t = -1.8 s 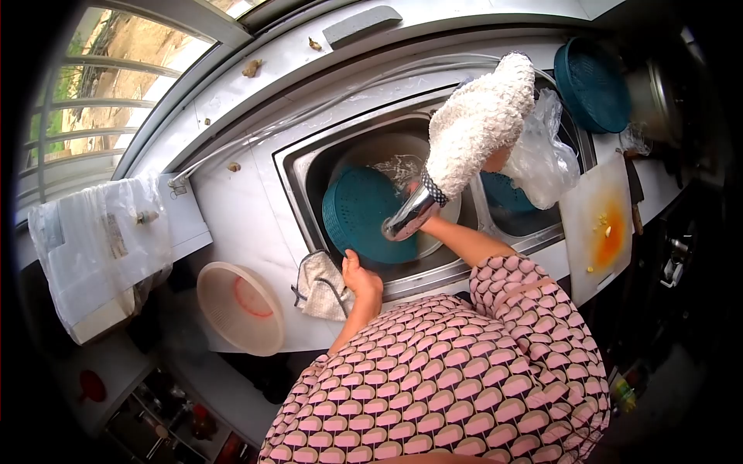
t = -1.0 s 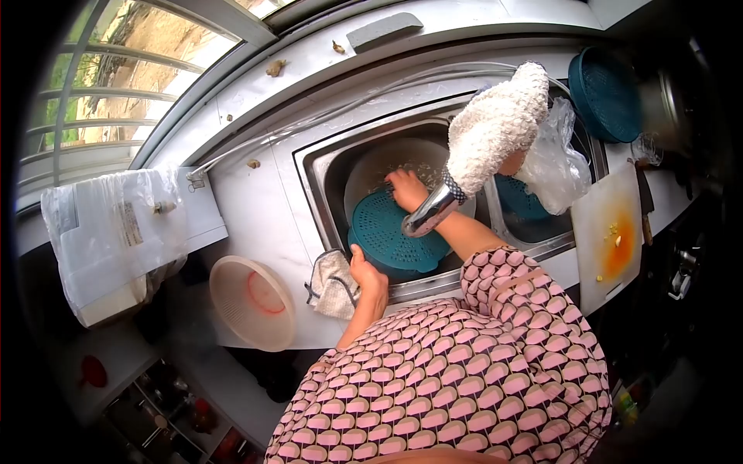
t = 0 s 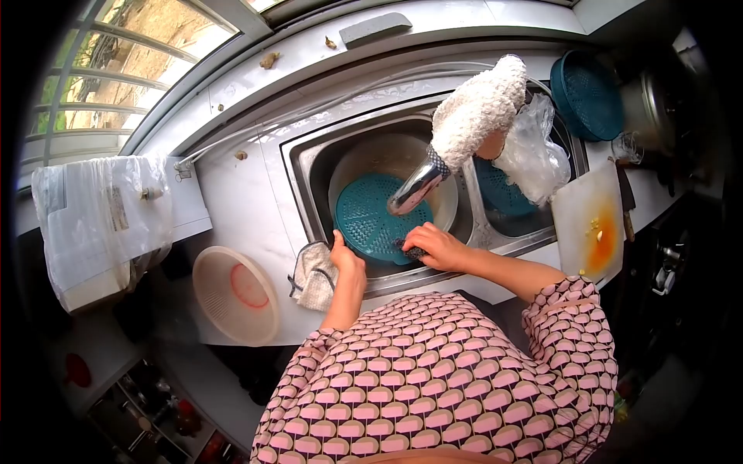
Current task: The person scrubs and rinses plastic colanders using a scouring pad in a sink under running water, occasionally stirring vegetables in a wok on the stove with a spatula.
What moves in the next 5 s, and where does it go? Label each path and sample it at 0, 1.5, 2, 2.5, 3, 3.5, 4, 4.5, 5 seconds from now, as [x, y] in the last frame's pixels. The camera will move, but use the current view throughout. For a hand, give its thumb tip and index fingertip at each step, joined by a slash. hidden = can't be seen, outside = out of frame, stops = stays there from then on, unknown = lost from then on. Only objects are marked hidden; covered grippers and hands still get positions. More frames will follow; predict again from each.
teal plastic colander: [381, 218] [370, 217] [339, 238] [338, 212] [350, 198] [371, 185] [384, 208] [423, 230] [423, 230]
steel wool scouring pad: [412, 248] [376, 222] [416, 201] [427, 214] [431, 203] [457, 222] [457, 237] [442, 243] [532, 276]
left hand: [334, 229]/[347, 225] [339, 226]/[353, 231] [320, 241]/[332, 247] [301, 234]/[313, 221] [310, 221]/[320, 209] [377, 213]/[369, 208] [377, 229]/[380, 216] [437, 225]/[454, 225] [542, 266]/[544, 274]
right hand: [423, 256]/[409, 249] [386, 230]/[373, 219] [423, 203]/[412, 192] [433, 218]/[426, 205] [436, 198]/[431, 186] [468, 213]/[455, 209] [466, 229]/[455, 227] [441, 260]/[450, 231] [521, 329]/[524, 324]

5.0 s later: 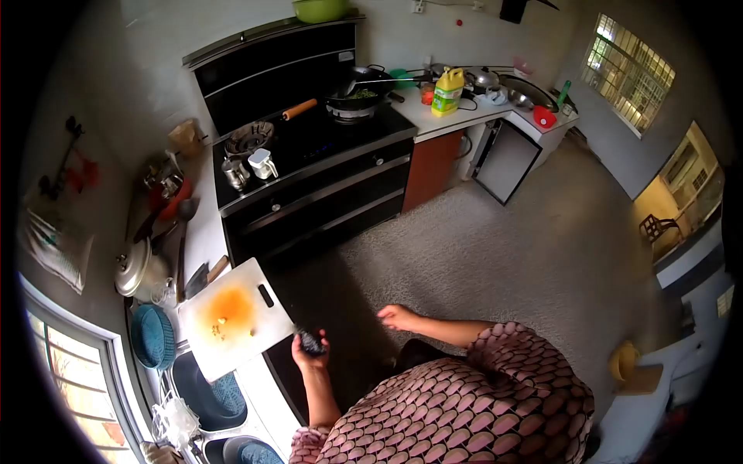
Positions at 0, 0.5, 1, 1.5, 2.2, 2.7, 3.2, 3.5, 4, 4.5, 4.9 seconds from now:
teal plastic colander: [260, 455] [260, 455] [260, 455] [260, 455] [260, 455] [260, 455] [260, 455] [260, 455] [260, 455] [260, 455] outside
steel wool scouring pad: [310, 342] [411, 244] [457, 141] [453, 94] [445, 78] [453, 80] [434, 114] [431, 174] [403, 339] [291, 425] outside
left hand: [295, 335]/[306, 327] [397, 234]/[411, 235] [450, 130]/[457, 136] [447, 90]/[449, 90] [443, 76]/[439, 74] [452, 77]/[446, 77] [433, 115]/[431, 112] [431, 177]/[424, 174] [408, 344]/[385, 359] outside outside
right hand: [382, 322]/[378, 317] [438, 261]/[432, 260] [470, 169]/[465, 169] [469, 78]/[466, 70] [458, 71]/[452, 62] [458, 72]/[453, 62] [449, 123]/[442, 122] [422, 162]/[419, 177] [391, 325]/[402, 350] [272, 420]/[279, 431] outside

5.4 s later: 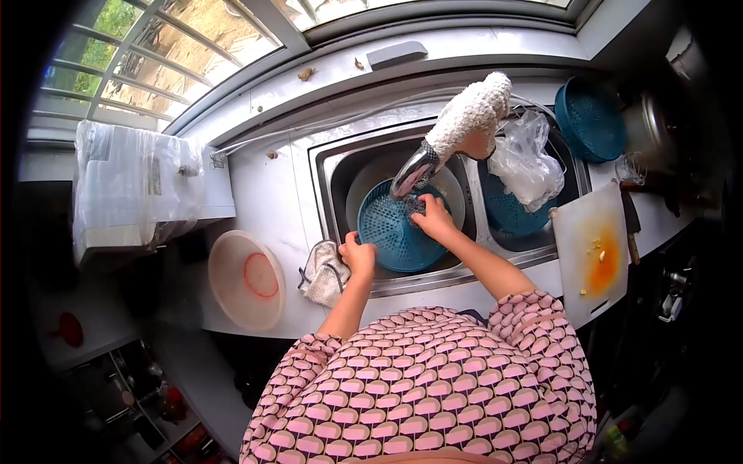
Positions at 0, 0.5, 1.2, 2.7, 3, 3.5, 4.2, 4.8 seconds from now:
teal plastic colander: [403, 226] [409, 236] [401, 235] [384, 240] [389, 245] [387, 228] [381, 228] [378, 229]
steel wool scouring pad: [414, 206] [372, 237] [367, 227] [394, 229] [350, 232] [374, 237] [402, 243] [398, 248]
left hand: [369, 248]/[355, 235] [383, 267]/[369, 253] [375, 266]/[357, 244] [365, 272]/[341, 248] [359, 275]/[339, 249] [365, 261]/[337, 231] [374, 256]/[350, 222] [368, 261]/[345, 227]
right hand: [417, 215]/[424, 197] [375, 248]/[372, 233] [377, 234]/[371, 220] [396, 232]/[397, 227] [358, 236]/[352, 232] [386, 275]/[392, 267] [405, 257]/[406, 246] [399, 216]/[397, 211]

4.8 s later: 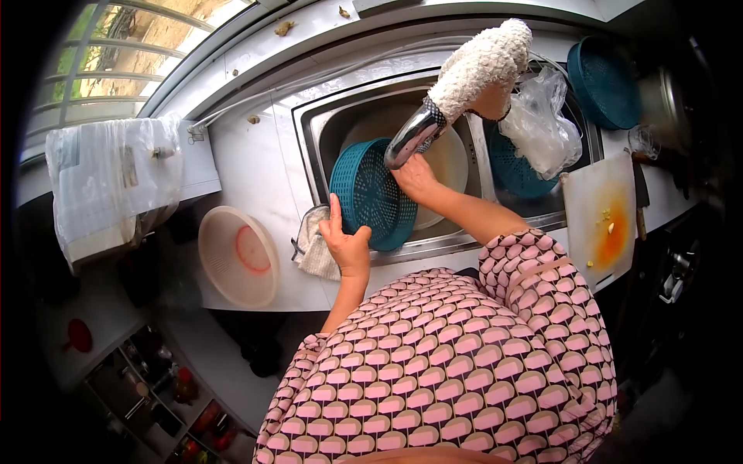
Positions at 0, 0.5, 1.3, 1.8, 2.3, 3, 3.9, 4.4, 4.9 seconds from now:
teal plastic colander: [373, 195] [372, 194] [375, 190] [378, 198] [362, 187] [386, 192] [410, 197] [372, 186] [367, 176]
steel wool scouring pad: [396, 212] [391, 218] [393, 219] [422, 188] [397, 221] hidden [361, 190] [393, 184] [395, 129]
left hand: [364, 231]/[336, 196] [361, 230]/[330, 197] [360, 219]/[332, 185] [340, 186]/[328, 166] [376, 228]/[319, 213] [375, 213]/[349, 169] [365, 213]/[363, 190] [354, 202]/[322, 172] [362, 217]/[333, 179]
right hand: [396, 177]/[394, 171] [397, 232]/[396, 220] [398, 232]/[398, 221] [414, 191]/[409, 179] [385, 212]/[388, 214] [414, 180]/[412, 175] [361, 199]/[360, 177] [390, 181]/[395, 164] [404, 144]/[410, 127]

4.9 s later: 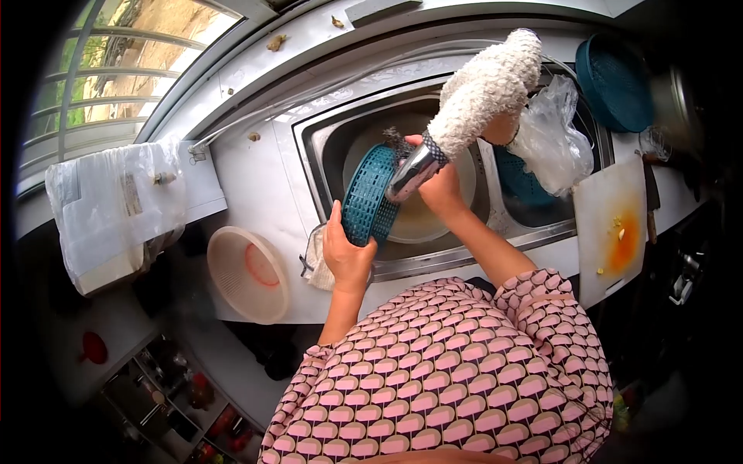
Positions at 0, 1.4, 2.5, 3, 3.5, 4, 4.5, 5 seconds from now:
teal plastic colander: [371, 197] [388, 220] [423, 206] [390, 229] [387, 223] [387, 231] [380, 229] [377, 232]
steel wool scouring pad: [398, 145] hidden [380, 240] [430, 171] [395, 156] [428, 169] [389, 210] [411, 189]
left hand: [368, 238]/[336, 202] [375, 258]/[353, 237] [394, 246]/[376, 230] [345, 250]/[339, 224] [343, 250]/[337, 223] [382, 277]/[327, 244] [373, 249]/[358, 230] [372, 259]/[348, 241]
right hand: [408, 161]/[414, 143] [415, 163]/[419, 155] [389, 241]/[385, 227] [424, 177]/[422, 162] [415, 170]/[408, 158] [418, 177]/[415, 162] [388, 218]/[384, 201] [399, 198]/[400, 184]

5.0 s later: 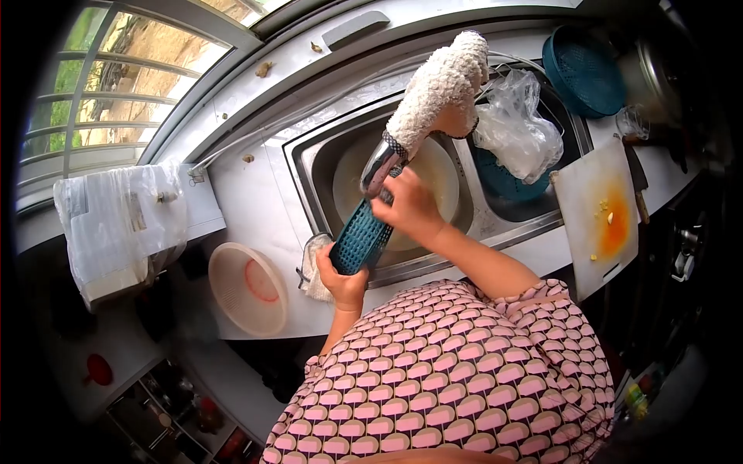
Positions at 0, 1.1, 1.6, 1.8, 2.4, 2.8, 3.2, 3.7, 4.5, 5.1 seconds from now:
teal plastic colander: [363, 235] [344, 263] [336, 224] [349, 218] [397, 200] [392, 186] [390, 194] [397, 187] [388, 198] [375, 191]
steel wool scouring pad: [389, 191] [387, 214] [408, 245] [417, 207] [396, 188] [386, 178] [376, 169] [358, 193] [379, 154] hidden
left hand: [360, 262]/[337, 246] [312, 285]/[296, 252] [296, 269]/[281, 243] [318, 254]/[304, 239] [374, 220]/[372, 217] [381, 218]/[379, 209] [372, 214]/[369, 208] [355, 210]/[369, 206] [355, 206]/[358, 206] [354, 204]/[335, 197]
right hand: [378, 200]/[379, 188] [385, 220]/[381, 207] [392, 231]/[388, 221] [407, 212]/[408, 206] [399, 172]/[400, 162] [409, 221]/[395, 221] [380, 181]/[375, 171] [376, 195]/[369, 190] [377, 171]/[377, 165] [390, 231]/[385, 224]

